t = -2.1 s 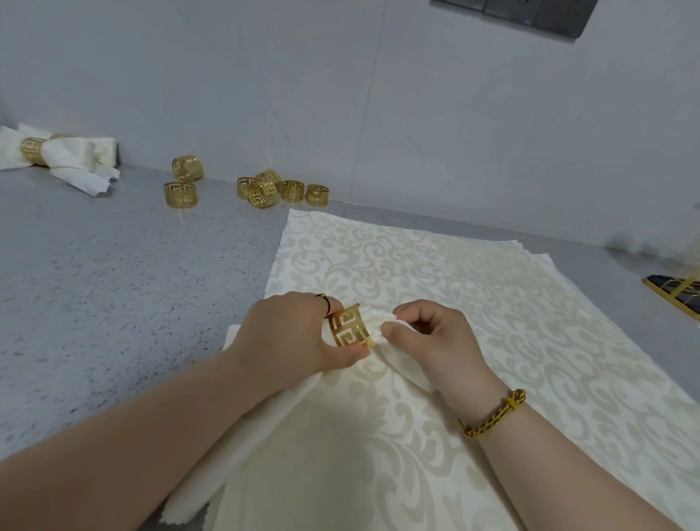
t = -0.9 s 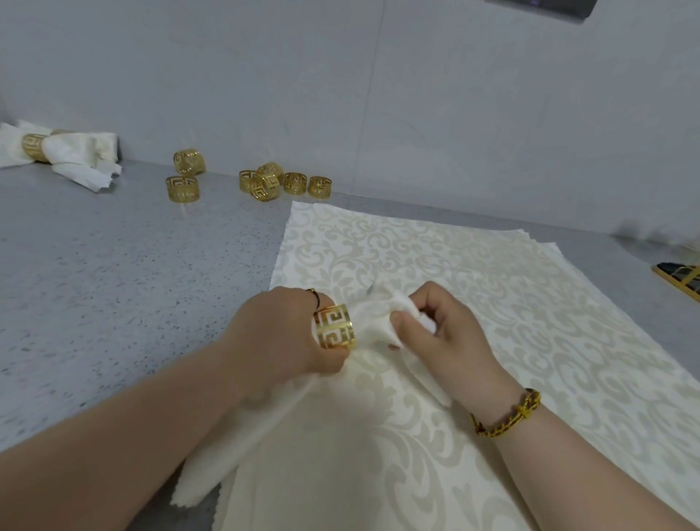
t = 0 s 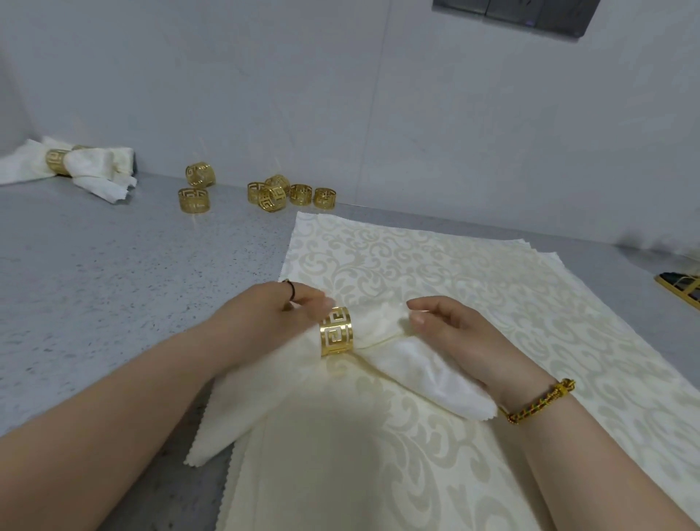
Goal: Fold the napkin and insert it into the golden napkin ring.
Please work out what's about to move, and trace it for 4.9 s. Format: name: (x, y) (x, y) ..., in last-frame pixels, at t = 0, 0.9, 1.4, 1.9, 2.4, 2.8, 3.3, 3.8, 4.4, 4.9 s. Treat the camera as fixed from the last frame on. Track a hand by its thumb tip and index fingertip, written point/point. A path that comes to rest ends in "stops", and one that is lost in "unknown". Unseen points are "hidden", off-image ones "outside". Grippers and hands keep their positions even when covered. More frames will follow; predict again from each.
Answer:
cream patterned cloth napkin: (355, 342) (354, 333) (354, 333) (361, 341) (339, 315) (148, 235) (54, 199) (40, 189) (42, 170) (51, 170)
golden napkin ring: (337, 332) (340, 320) (339, 321) (345, 331) (319, 306) (124, 225) (29, 192) (13, 180) (21, 156) (29, 154)
left hand: (334, 301)/(333, 289) (301, 298)/(298, 304) (299, 292)/(295, 261) (320, 337)/(281, 251) (253, 317)/(240, 263) (56, 220)/(45, 184) (17, 187)/outside (10, 177)/outside (29, 186)/(16, 164) (30, 179)/(17, 147)
right hand: (402, 309)/(397, 305) (411, 306)/(412, 308) (391, 304)/(408, 325) (381, 327)/(383, 320) (366, 286)/(369, 294) (187, 228)/(179, 221) (86, 194)/(80, 186) (73, 183)/(61, 177) (69, 171)/(60, 160) (71, 163)/(81, 160)

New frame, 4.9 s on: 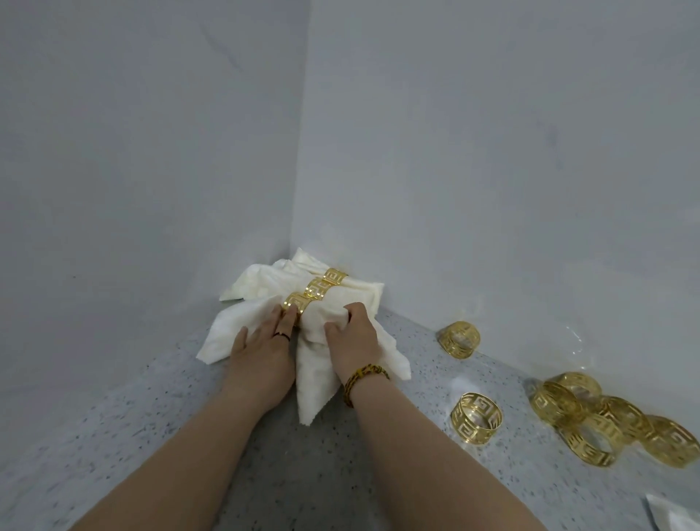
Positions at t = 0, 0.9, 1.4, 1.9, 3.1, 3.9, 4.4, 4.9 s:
golden napkin ring: (296, 302) (296, 319) stops
cream patterned cloth napkin: (676, 515) (676, 515) (676, 515) (676, 515) hidden hidden outside outside
left hand: (290, 335)/(287, 290) outside/(493, 469) unknown
right hand: (332, 316)/(339, 306) outside unknown

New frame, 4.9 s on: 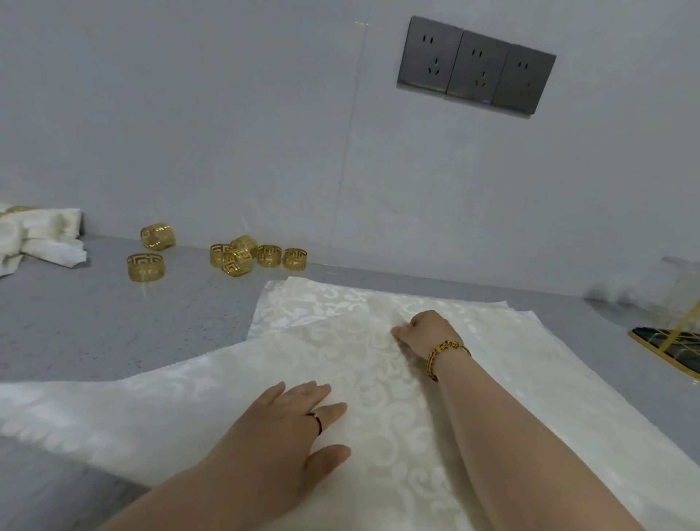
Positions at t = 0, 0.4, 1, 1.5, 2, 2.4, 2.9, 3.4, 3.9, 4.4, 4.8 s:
cream patterned cloth napkin: (366, 416) (371, 409) (372, 440) (370, 430) (361, 441) (358, 430) (358, 430) (358, 430) (362, 434) (356, 426) (357, 425)
left hand: (331, 466)/(360, 379) (326, 449)/(354, 375) outside/(355, 502) outside (292, 499)/(289, 428) (279, 506)/(265, 424) (331, 429)/(322, 374) (348, 429)/(338, 375) (346, 437)/(340, 379) (340, 425)/(336, 369) (340, 425)/(336, 369)
right hand: (400, 327)/(416, 337) (401, 316)/(416, 298) outside outside (347, 509)/(342, 437) (361, 500)/(370, 424) (398, 449)/(398, 420) (349, 323)/(354, 319) (350, 336)/(363, 333) (360, 316)/(357, 299) (363, 315)/(355, 312)

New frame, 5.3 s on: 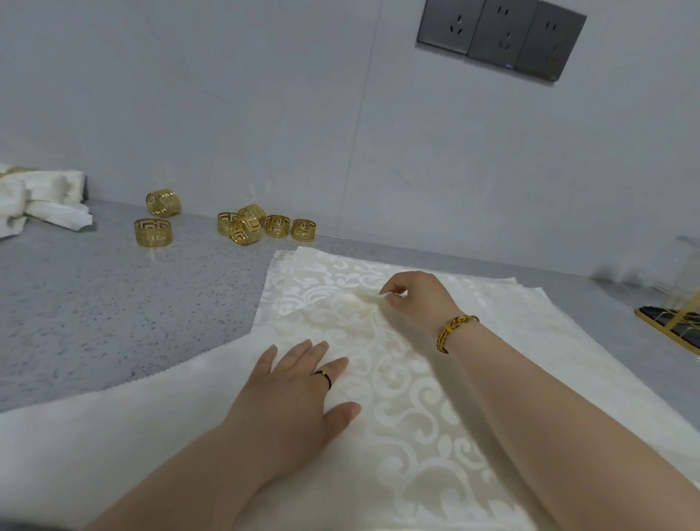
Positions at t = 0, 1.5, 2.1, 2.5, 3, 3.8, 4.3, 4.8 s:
cream patterned cloth napkin: (372, 400) (386, 384) (388, 409) (393, 419) (392, 417) (397, 429) (392, 427) (387, 427)
left hand: (357, 390)/(351, 338) (368, 301)/(369, 294) (363, 302)/(383, 303) (359, 323)/(380, 328) (381, 337)/(375, 314) (360, 346)/(379, 347) (369, 349)/(374, 332) (367, 352)/(363, 335)
right hand: (392, 289)/(380, 294) (392, 304)/(387, 283) (403, 312)/(393, 309) (410, 333)/(391, 330) (394, 336)/(392, 305) (419, 357)/(400, 352) (404, 360)/(399, 331) (406, 360)/(398, 342)

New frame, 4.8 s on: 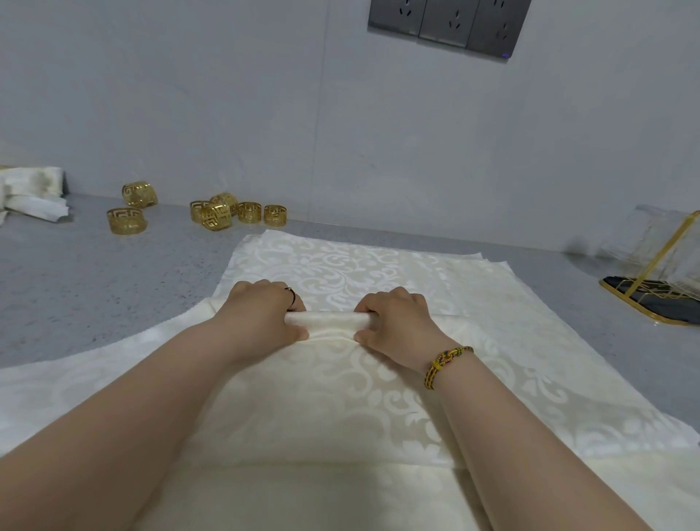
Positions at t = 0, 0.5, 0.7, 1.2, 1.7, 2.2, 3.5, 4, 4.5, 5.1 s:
cream patterned cloth napkin: (328, 383) (331, 393) (330, 395) (327, 389) (323, 406) (321, 408) (325, 431) (333, 426) (333, 426) (308, 429)
left hand: (315, 319)/(314, 305) (296, 314)/(317, 327) (311, 349)/(310, 356) (304, 355)/(303, 330) (249, 414)/(271, 403) (278, 391)/(280, 388) (276, 408)/(247, 429) (247, 414)/(240, 348) (238, 403)/(230, 346) (128, 427)/(82, 428)
right hand: (351, 324)/(347, 310) (370, 336)/(354, 346) (354, 357)/(368, 363) (352, 361)/(352, 345) (373, 376)/(358, 372) (362, 401)/(364, 387) (386, 402)/(396, 415) (462, 408)/(462, 371) (255, 406)/(250, 425) (253, 410)/(257, 367)

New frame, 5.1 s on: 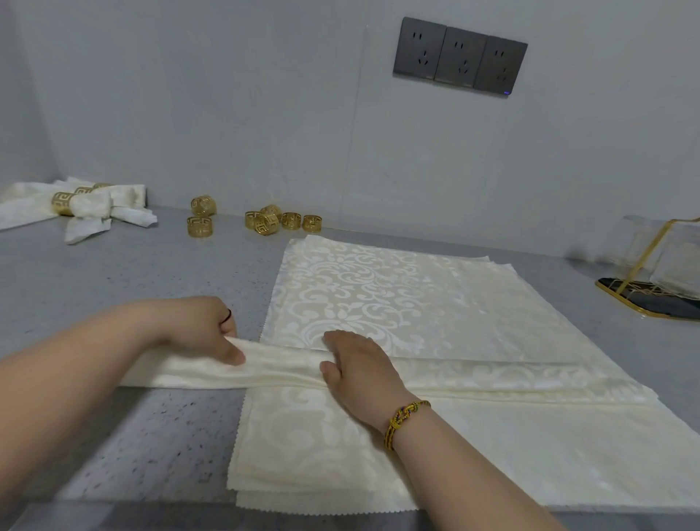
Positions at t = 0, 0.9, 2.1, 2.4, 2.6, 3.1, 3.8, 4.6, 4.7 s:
cream patterned cloth napkin: (355, 372) (415, 370) (450, 378) (460, 391) (463, 391) (446, 393) (443, 385) (419, 361) (420, 362)
left hand: (241, 359)/(221, 352) (432, 333)/(410, 329) (420, 358)/(430, 366) (437, 418)/(427, 424) (456, 382)/(440, 415) (425, 397)/(436, 381) (427, 397)/(431, 409) (439, 335)/(437, 250) (456, 307)/(460, 259)
right hand: (321, 352)/(319, 327) (428, 347)/(415, 351) (505, 382)/(511, 396) (519, 402)/(547, 389) (547, 360)/(546, 361) (447, 372)/(465, 370) (485, 336)/(486, 339) (390, 358)/(390, 342) (394, 355)/(392, 335)

